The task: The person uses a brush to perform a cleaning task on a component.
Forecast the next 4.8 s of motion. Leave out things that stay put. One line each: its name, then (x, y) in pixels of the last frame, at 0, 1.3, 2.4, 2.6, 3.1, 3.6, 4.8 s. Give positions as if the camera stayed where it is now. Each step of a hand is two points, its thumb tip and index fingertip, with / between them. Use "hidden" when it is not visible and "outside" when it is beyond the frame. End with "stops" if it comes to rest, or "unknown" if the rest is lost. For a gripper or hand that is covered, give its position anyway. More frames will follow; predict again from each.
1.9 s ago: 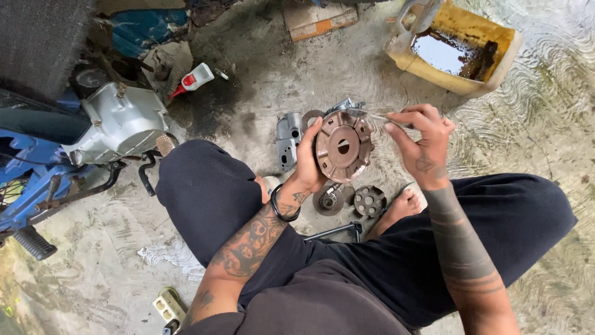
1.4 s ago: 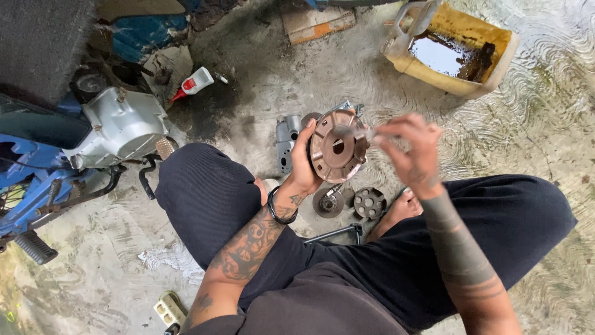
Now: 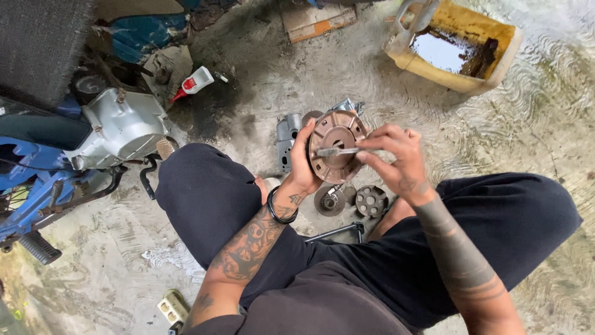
round metal clutch housing: (337, 147) (336, 144) (344, 147) (338, 141) (342, 144) (350, 153) (352, 157)
small brush with blue handle: (360, 150) (389, 131) (371, 149) (388, 128) (382, 132) (377, 133) (382, 134)
left hand: (311, 120)/(339, 121) (305, 110)/(348, 114) (313, 122)/(342, 123) (308, 117)/(339, 114) (312, 114)/(342, 113) (322, 122)/(350, 124) (323, 128)/(352, 126)
right hand: (355, 155)/(357, 145) (386, 136)/(388, 127) (369, 150)/(369, 148) (385, 134)/(386, 129) (380, 137)/(384, 128) (375, 139)/(375, 134) (384, 134)/(386, 127)

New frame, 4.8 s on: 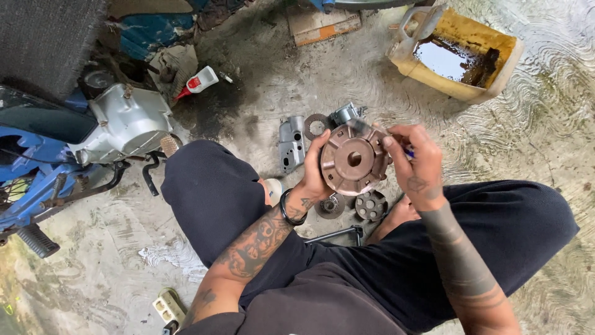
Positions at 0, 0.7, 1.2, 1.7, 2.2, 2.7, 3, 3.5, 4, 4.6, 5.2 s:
round metal clutch housing: (354, 159) (342, 147) (346, 146) (349, 166) (343, 198) (262, 181) (256, 185) (263, 188) (291, 172) (332, 176) (350, 164)
small brush with blue handle: (385, 138) (379, 148) (385, 149) (389, 172) (383, 183) (302, 210) (301, 212) (305, 202) (318, 190) (360, 175) (369, 154)
left hand: (327, 130)/(356, 129) (318, 117)/(365, 112) (329, 115)/(379, 113) (316, 130)/(369, 129) (315, 163)/(349, 165) (237, 163)/(267, 152) (235, 166)/(260, 156) (235, 174)/(256, 164) (261, 156)/(285, 149) (306, 153)/(316, 154) (91, 136)/(28, 131)
right hand: (387, 137)/(389, 131) (458, 156)/(456, 133) unknown

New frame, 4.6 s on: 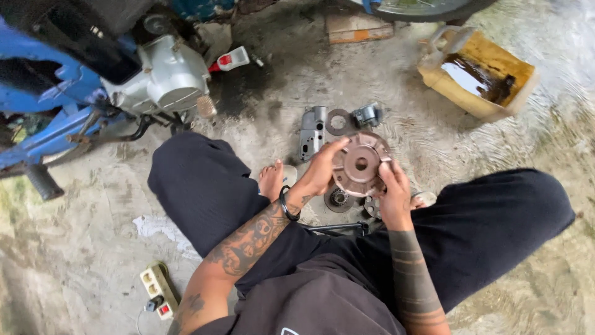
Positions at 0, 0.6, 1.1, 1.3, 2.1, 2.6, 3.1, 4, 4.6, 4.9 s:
round metal clutch housing: (362, 164) (381, 155) (379, 160) (378, 158) (378, 169) (363, 138) (352, 142) (347, 142) stops
small brush with blue handle: (388, 167) (402, 147) (406, 149) (406, 148) (410, 153) (379, 159) (365, 156) (362, 161) (381, 147) (376, 147)
left hand: (343, 136)/(349, 140) (139, 76)/(80, 56) (152, 67)/(90, 44) (148, 69)/(77, 46) (343, 138)/(382, 149) (348, 119)/(361, 115) (330, 125)/(352, 124) (326, 126)/(345, 123) stops
right hand: (384, 162)/(381, 159) (399, 162)/(391, 160) (398, 166)/(397, 159) (399, 166)/(397, 159) (404, 171)/(402, 165) (385, 179)/(380, 156) (366, 174)/(363, 151) (369, 178)/(361, 158) (380, 172)/(377, 152) (370, 173)/(364, 150)

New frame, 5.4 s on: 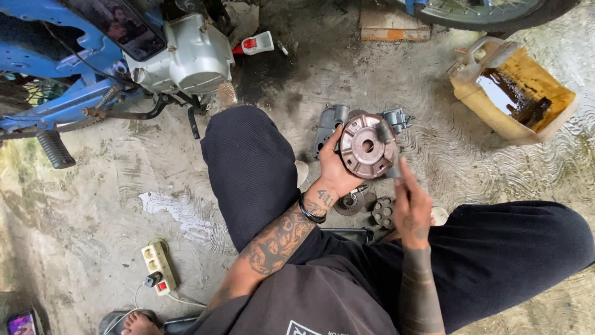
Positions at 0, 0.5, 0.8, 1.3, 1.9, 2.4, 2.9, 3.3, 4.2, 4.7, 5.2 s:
round metal clutch housing: (367, 146) (367, 147) (366, 148) (366, 148) (373, 150) (369, 149) (365, 141) (352, 133) (354, 108) (356, 131) (358, 136)
small brush with blue handle: (400, 160) (389, 164) (402, 159) (393, 163) (393, 161) (391, 162) (392, 162) (380, 170) (395, 153) (388, 170) (377, 175)
left hand: (345, 128)/(370, 125) (345, 127)/(371, 127) (344, 128)/(368, 126) (346, 129)/(370, 127) (349, 130)/(373, 128) (348, 128)/(372, 128) (341, 126)/(364, 123) (330, 119)/(349, 115) (337, 87)/(356, 89) (329, 118)/(351, 112) (330, 121)/(350, 116)
right hand: (394, 187)/(392, 165) (387, 185)/(388, 162) (395, 187)/(394, 165) (387, 185)/(388, 164) (384, 190)/(382, 174) (381, 187)/(379, 167) (381, 187)/(377, 168) (384, 193)/(382, 171) (388, 182)/(392, 158) (391, 190)/(389, 168) (381, 192)/(377, 172)

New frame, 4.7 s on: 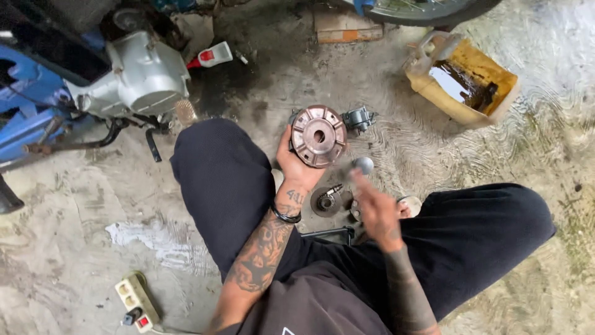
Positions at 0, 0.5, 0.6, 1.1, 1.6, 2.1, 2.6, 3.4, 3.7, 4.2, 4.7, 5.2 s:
round metal clutch housing: (319, 137) (321, 142) (320, 142) (323, 142) (328, 145) (334, 147) (336, 151) (322, 139) (317, 136) (324, 142) (330, 146) (340, 153)
small brush with blue handle: (354, 172) (344, 178) (365, 164) (368, 165) (369, 164) (358, 162) (360, 158) (361, 164) (356, 169) (369, 163) (374, 160) (369, 163)
left hand: (291, 127)/(312, 119) (292, 130)/(312, 122) (291, 129)/(312, 122) (294, 129)/(316, 122) (300, 133)/(321, 125) (308, 134)/(331, 130) (311, 137)/(335, 131) (294, 128)/(317, 120) (287, 128)/(307, 120) (293, 130)/(317, 120) (300, 134)/(324, 125) (312, 139)/(338, 132)
right hand: (359, 192)/(355, 171) (350, 194)/(344, 175) (359, 188)/(355, 166) (364, 192)/(361, 171) (363, 185)/(363, 162) (360, 182)/(360, 160) (361, 180)/(362, 160) (357, 188)/(350, 175) (354, 195)/(351, 175) (370, 183)/(372, 162) (372, 181)/(374, 160) (365, 184)/(363, 163)

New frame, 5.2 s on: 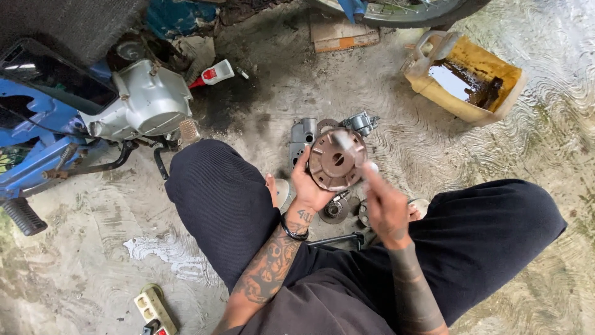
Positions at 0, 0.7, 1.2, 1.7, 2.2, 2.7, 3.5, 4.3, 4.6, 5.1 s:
round metal clutch housing: (337, 159) (338, 160) (332, 159) (306, 146) (309, 144) (324, 152) (337, 159) (314, 150) (312, 147) (304, 146)
small brush with blue handle: (366, 167) (346, 175) (344, 175) (344, 179) (361, 165) (358, 168) (360, 164) (333, 183) (361, 162) (327, 186)
left hand: (308, 148)/(334, 139) (309, 150)/(333, 141) (308, 148)/(328, 141) (279, 141)/(295, 129) (282, 140)/(300, 128) (292, 147)/(314, 135) (311, 149)/(331, 141) (285, 141)/(303, 131) (282, 142)/(299, 130) (274, 141)/(291, 132)
right hand: (364, 189)/(361, 168) (352, 193)/(348, 173) (351, 196)/(346, 175) (347, 198)/(338, 180) (361, 190)/(356, 168) (361, 186)/(360, 164) (358, 185)/(357, 163) (341, 199)/(332, 179) (363, 181)/(361, 158) (334, 201)/(325, 182)

